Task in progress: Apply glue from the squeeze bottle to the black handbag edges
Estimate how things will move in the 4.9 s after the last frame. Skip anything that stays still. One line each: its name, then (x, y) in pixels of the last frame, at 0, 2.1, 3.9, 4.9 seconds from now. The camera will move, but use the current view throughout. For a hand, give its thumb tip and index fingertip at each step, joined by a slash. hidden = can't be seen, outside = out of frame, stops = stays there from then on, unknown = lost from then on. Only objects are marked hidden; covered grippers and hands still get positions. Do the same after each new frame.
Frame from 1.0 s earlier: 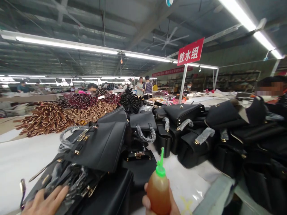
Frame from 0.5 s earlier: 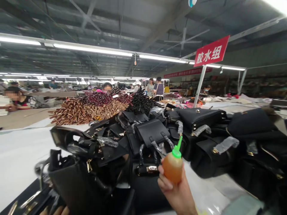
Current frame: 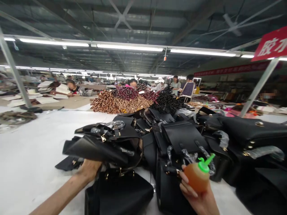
amber glue squeeze bottle with green nozzle: (197, 176) (166, 211) (127, 210) (108, 185)
black handbag with plastic-wrapped handles: (119, 192) (119, 192) outside outside
bunch of black handbags with gold fittings: (102, 146) (73, 154) stops
left hand: (95, 159)/(104, 154) outside outside unknown
right hand: (201, 171)/(185, 168) (162, 210)/(150, 198) (120, 211)/(111, 197) (113, 175)/(94, 187)

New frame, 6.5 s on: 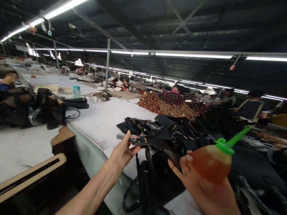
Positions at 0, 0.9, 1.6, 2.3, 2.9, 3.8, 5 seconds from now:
amber glue squeeze bottle with green nozzle: (212, 162) (177, 136) (179, 136) (178, 136) (174, 136) (166, 140) (174, 142)
black handbag with plastic-wrapped handles: (157, 170) (154, 165) (143, 167) (147, 171) (147, 166) (144, 169) (149, 170)
left hand: (131, 133)/(134, 137) (137, 154)/(138, 147) unknown
right hand: (211, 157)/(196, 151) (182, 133)/(170, 134) (186, 133)/(172, 135) (185, 133)/(172, 135) (181, 130)/(168, 135) (173, 133)/(160, 137) (179, 135)/(166, 139)

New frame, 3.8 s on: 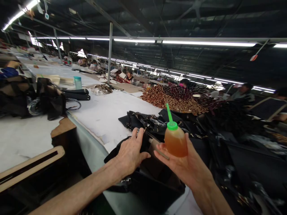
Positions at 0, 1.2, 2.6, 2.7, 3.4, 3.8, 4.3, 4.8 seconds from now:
amber glue squeeze bottle with green nozzle: (175, 141) (184, 142) (165, 172) (163, 173) (161, 177) (162, 184) (160, 184) (164, 185)
black handbag with plastic-wrapped handles: (148, 172) (152, 170) outside outside outside outside outside outside
left hand: (147, 154)/(143, 130) (145, 149)/(145, 142) (105, 189)/(110, 184) (105, 194)/(109, 189) (105, 198)/(110, 195) stops
right hand: (184, 132)/(168, 137) (191, 135)/(174, 138) (162, 177)/(168, 152) (161, 178)/(165, 153) (158, 179)/(163, 158) (160, 191)/(164, 167) (159, 191)/(163, 167) (160, 187)/(164, 166)

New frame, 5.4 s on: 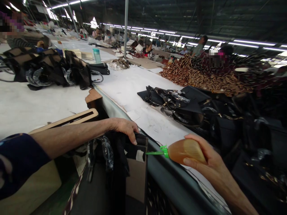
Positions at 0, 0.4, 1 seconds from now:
amber glue squeeze bottle with green nozzle: (184, 152) (185, 159) (185, 173)
black handbag with plastic-wrapped handles: (114, 173) (114, 177) (113, 180)
right hand: (184, 154)/(185, 139) (183, 162)/(184, 144) (183, 177)/(182, 156)

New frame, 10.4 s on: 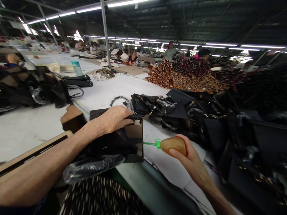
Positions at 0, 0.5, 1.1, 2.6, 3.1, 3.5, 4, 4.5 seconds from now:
amber glue squeeze bottle with green nozzle: (173, 146) (168, 143) (168, 146) (169, 154) (166, 147) (164, 143) (162, 137) (161, 141)
black handbag with plastic-wrapped handles: (117, 137) (117, 137) (116, 137) (115, 139) (114, 133) (117, 151) (117, 150) (117, 153)
left hand: (131, 121)/(129, 121) (131, 121)/(128, 121) (131, 122)/(128, 122) (131, 124)/(128, 123) (128, 124)/(134, 121) (130, 141)/(133, 137) (130, 139)/(131, 136) (130, 143)/(133, 138)
right hand: (171, 147)/(175, 136) (166, 144)/(170, 134) (166, 147)/(170, 137) (167, 155)/(170, 145) unknown

